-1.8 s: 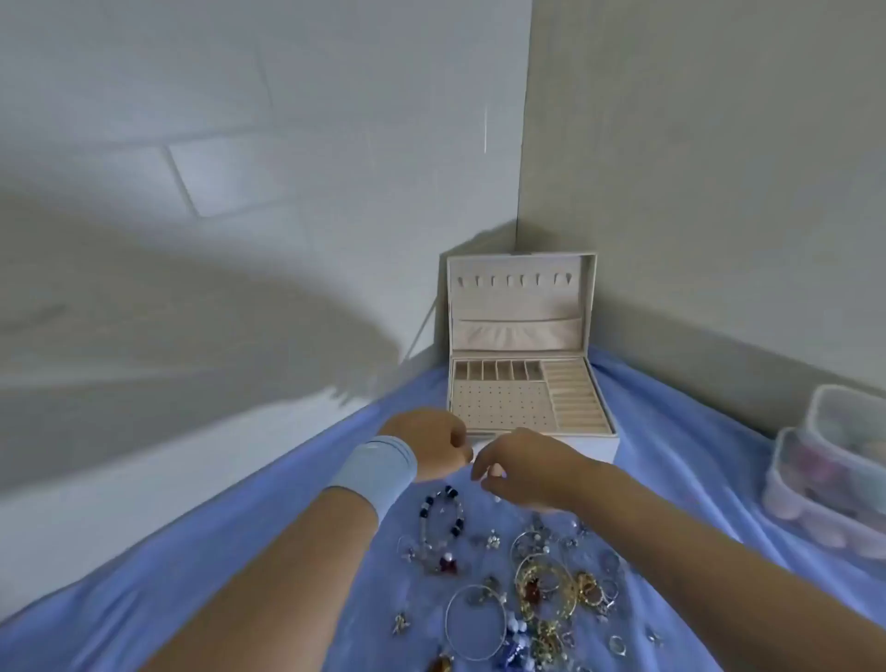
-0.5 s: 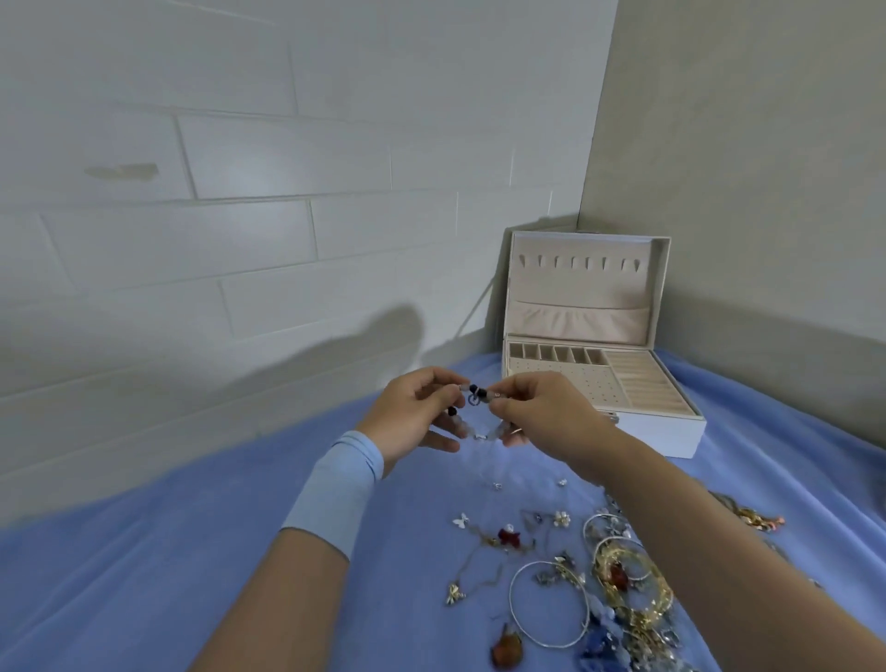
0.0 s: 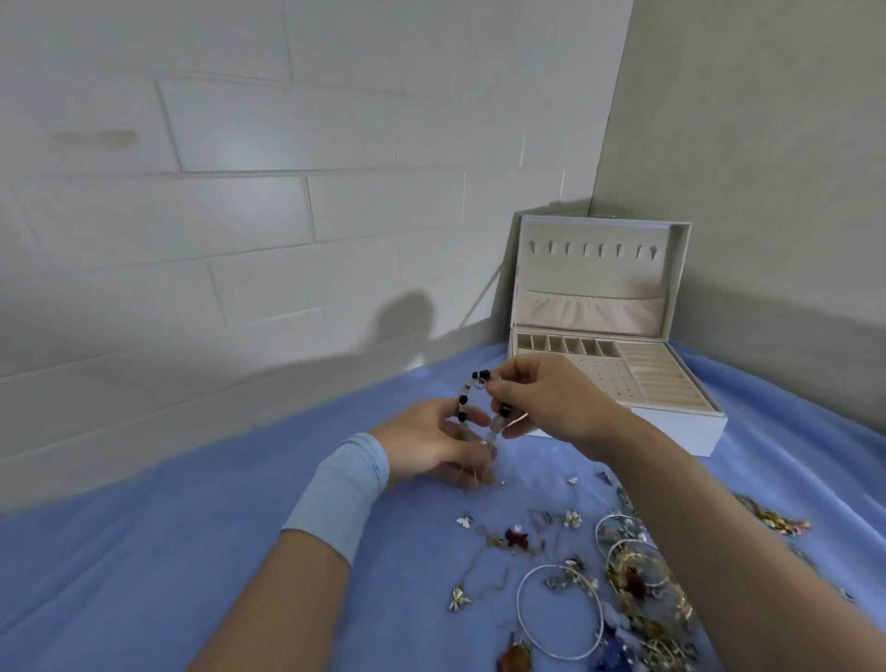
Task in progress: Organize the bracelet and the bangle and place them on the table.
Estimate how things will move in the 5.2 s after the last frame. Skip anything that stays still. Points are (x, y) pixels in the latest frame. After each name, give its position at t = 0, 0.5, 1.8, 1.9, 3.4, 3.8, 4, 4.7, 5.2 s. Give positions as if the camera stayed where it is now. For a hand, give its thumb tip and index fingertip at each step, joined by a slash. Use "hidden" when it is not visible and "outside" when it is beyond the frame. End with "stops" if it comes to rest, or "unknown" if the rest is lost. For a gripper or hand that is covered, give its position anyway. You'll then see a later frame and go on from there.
black and clear bead bracelet: (483, 407) (495, 403) (476, 411) (460, 408) (404, 407) stops
thin silver bangle: (559, 612) (559, 612) (559, 612) (559, 612) (559, 612) (556, 606) (551, 534) (465, 446) (430, 448)
left hand: (489, 457)/(488, 429) (447, 437)/(464, 449) (436, 410)/(425, 418) (440, 386)/(436, 380) (587, 527)/(570, 519) (567, 579)/(561, 569) (557, 506)/(549, 500) (470, 412)/(474, 417) (447, 415)/(450, 422)
right hand: (491, 386)/(490, 398) (495, 372)/(496, 382) (474, 379)/(466, 387) (467, 376)/(455, 382) (597, 505)/(589, 501) (558, 569)/(560, 550) (552, 534)/(570, 535) (500, 441)/(480, 457) (483, 417)/(478, 431)

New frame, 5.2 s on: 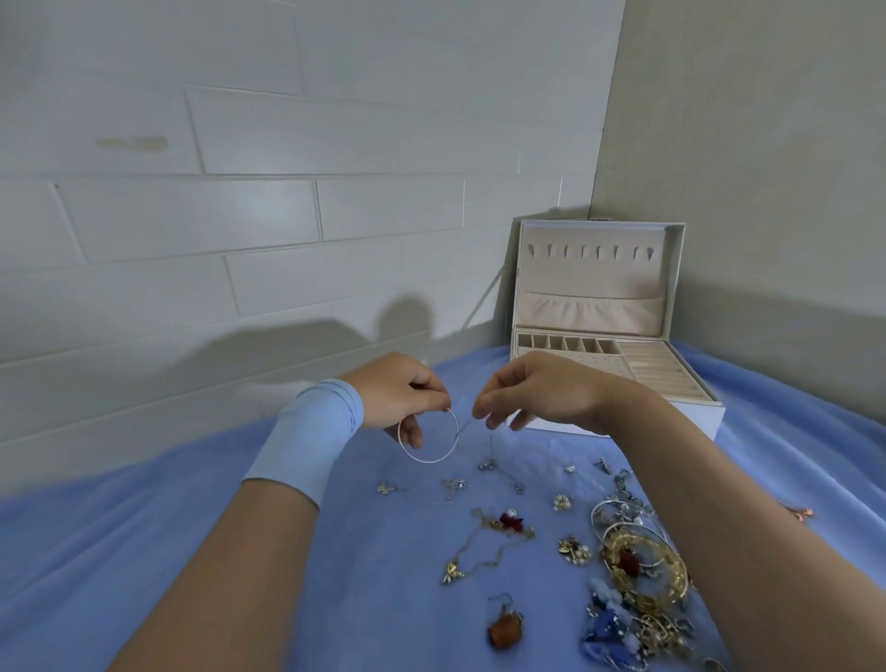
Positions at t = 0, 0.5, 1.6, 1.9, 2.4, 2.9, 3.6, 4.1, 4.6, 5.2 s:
thin silver bangle: (428, 432) (392, 418) (451, 405) (446, 413) stops
grey bead bracelet: (661, 503) (661, 503) (661, 503) (661, 503) (661, 503) (649, 486) (632, 462) (556, 424) (371, 422) (371, 419)
left hand: (444, 401)/(448, 409) (425, 387)/(425, 397) (391, 413)/(406, 420) (384, 402)/(398, 414) (551, 422)/(549, 421) (601, 508)/(594, 507) (619, 445)/(610, 435) (539, 396)/(547, 385) (361, 403)/(366, 399) (381, 427)/(382, 410)
right hand: (479, 403)/(475, 416) (478, 408)/(482, 422) (468, 384)/(460, 394) (458, 398)/(448, 399) (568, 415)/(552, 424) (603, 498)/(598, 497) (616, 433)/(612, 429) (571, 417)/(564, 414) (397, 415)/(398, 414) (403, 409)/(391, 409)

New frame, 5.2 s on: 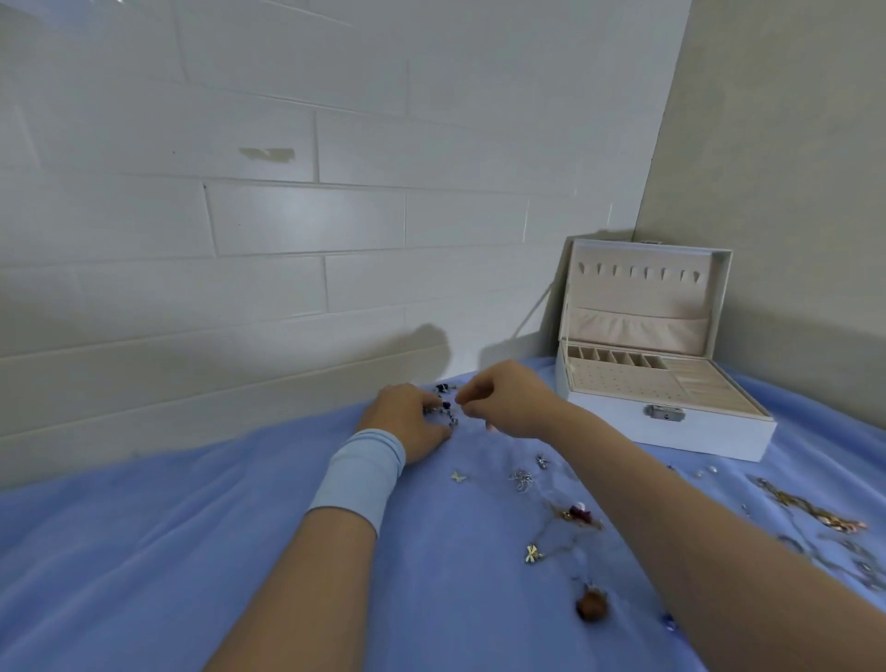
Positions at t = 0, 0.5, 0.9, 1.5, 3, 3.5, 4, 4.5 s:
thin silver bangle: (683, 520) (683, 520) (675, 522) (630, 456) (476, 445) stops
thin silver bangle: (700, 547) (700, 547) (700, 547) (700, 547) hidden (686, 545) (690, 522) (625, 478)
yellow bead bracelet: (710, 560) (710, 560) (710, 560) (710, 560) (710, 560) (710, 560) (681, 537) (622, 512)
left hand: (447, 423)/(444, 408) (621, 478)/(620, 477) (641, 500)/(624, 506) (619, 443)/(622, 454) (479, 432)/(483, 439) (649, 504)/(638, 501) (646, 492)/(636, 498) (595, 439)/(605, 463)
right hand: (470, 407)/(458, 407) (632, 481)/(626, 489) (658, 500)/(650, 502) (628, 428)/(625, 427) (509, 441)/(512, 450) (658, 512)/(648, 508) (646, 488)/(646, 478) (626, 450)/(623, 449)

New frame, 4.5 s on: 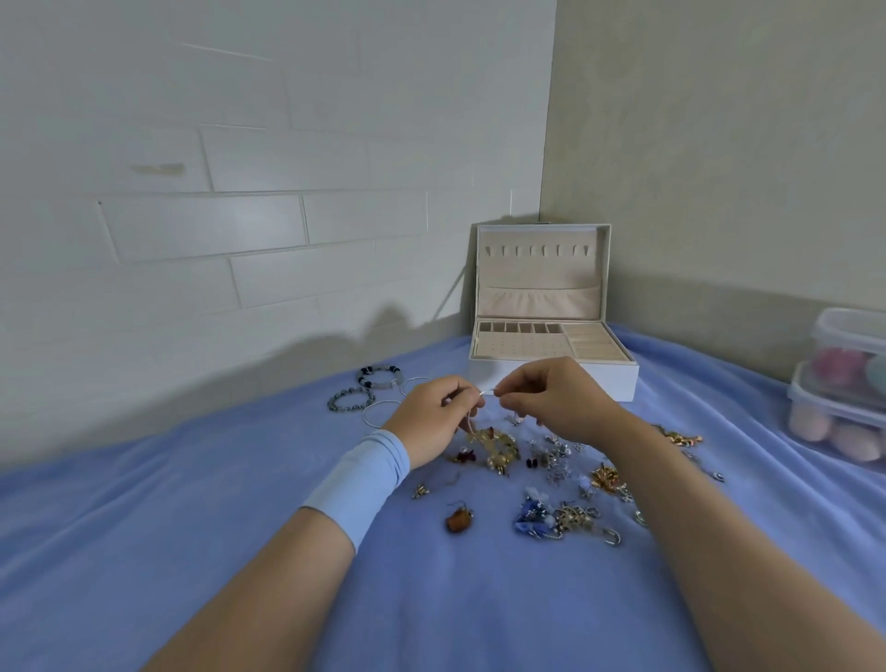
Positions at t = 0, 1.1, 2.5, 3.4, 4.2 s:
thin silver bangle: (489, 417) (473, 418) (295, 426) stops
yellow bead bracelet: (491, 446) (475, 436) hidden (469, 462) (430, 422)
left hand: (471, 391)/(481, 409) (452, 410)/(452, 375) (294, 417)/(299, 413) (450, 439)/(439, 435) (419, 390)/(425, 393)
right hand: (502, 398)/(499, 398) (487, 400)/(488, 411) (332, 416)/(331, 422) (451, 437)/(446, 439) (435, 402)/(424, 396)

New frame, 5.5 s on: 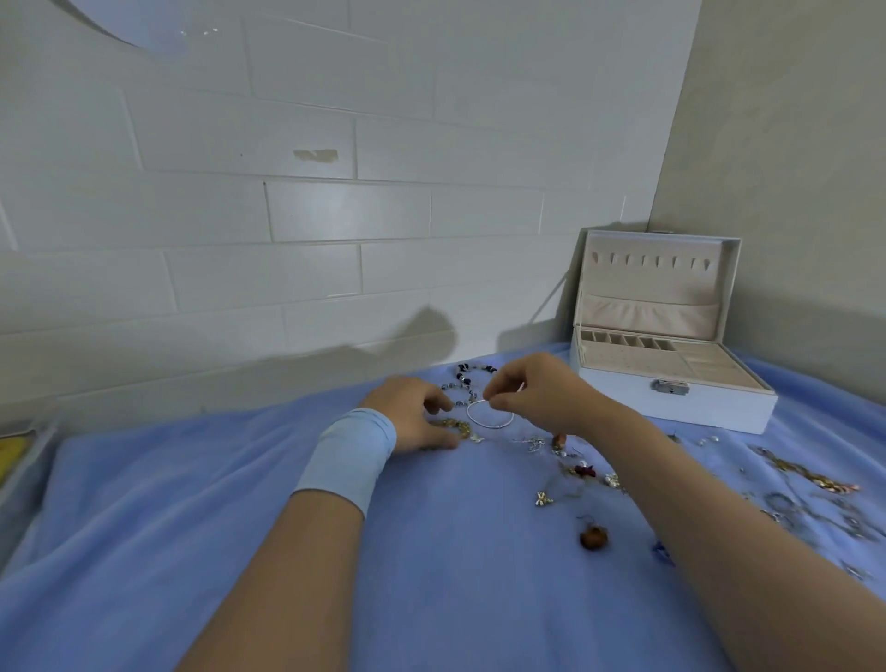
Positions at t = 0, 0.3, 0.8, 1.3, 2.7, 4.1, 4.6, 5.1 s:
thin necklace with pale butterfly pendant: (478, 439) (487, 425) (503, 400) (482, 356) (377, 422) (344, 412) stops
gold necklace with bow pendant: (543, 499) (543, 499) (543, 499) (543, 499) (543, 499) (471, 474) stops
left hand: (459, 440)/(451, 407) (481, 429)/(491, 421) (487, 377)/(498, 390) (443, 336)/(454, 340) (361, 406)/(372, 407) (501, 366)/(506, 382) (447, 331)/(453, 341) (383, 358)/(392, 363)
right hand: (493, 399)/(487, 401) (521, 432)/(514, 431) (517, 403)/(511, 411) (510, 377)/(517, 406) (459, 474)/(453, 475) (558, 426)/(530, 428) (530, 431)/(522, 436) (524, 427)/(509, 437)

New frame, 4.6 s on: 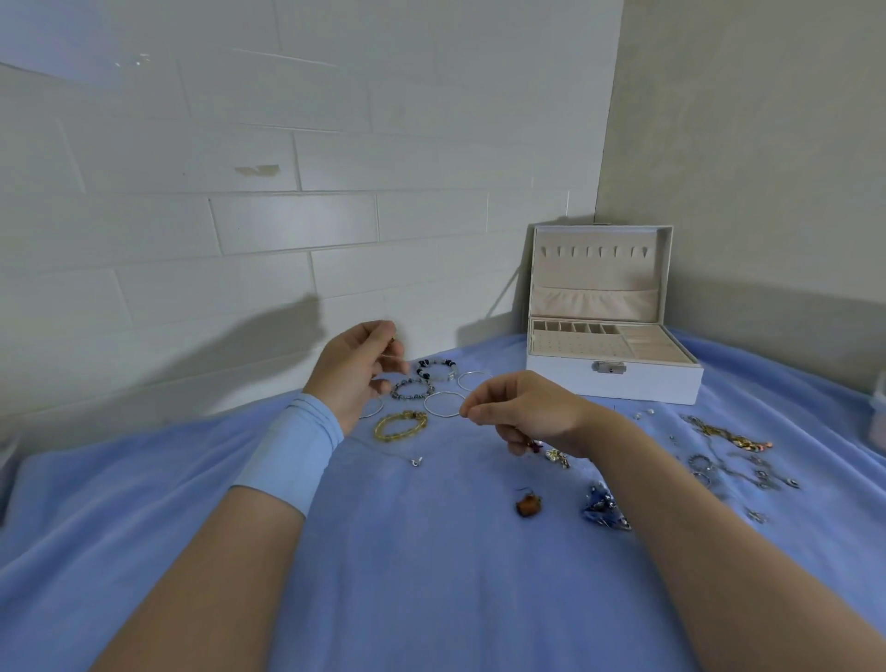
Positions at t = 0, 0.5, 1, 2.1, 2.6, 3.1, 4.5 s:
gold necklace with bow pendant: (415, 459) (422, 461) (306, 412) (266, 425) stops
thin silver pendant necklace: hidden hidden hidden (526, 426) (526, 426) (526, 418) (415, 462)
left hand: (390, 328)/(396, 336) (336, 358)/(345, 362) (282, 404)/(287, 413) (519, 425)/(522, 420) (490, 406)/(508, 400) (502, 406)/(516, 409) (295, 390)/(309, 394)
right hand: (472, 415)/(465, 420) (468, 412)/(455, 422) (384, 462)/(398, 465) (542, 440)/(539, 445) (539, 407)/(540, 415) (537, 411)/(533, 415) (391, 412)/(400, 426)

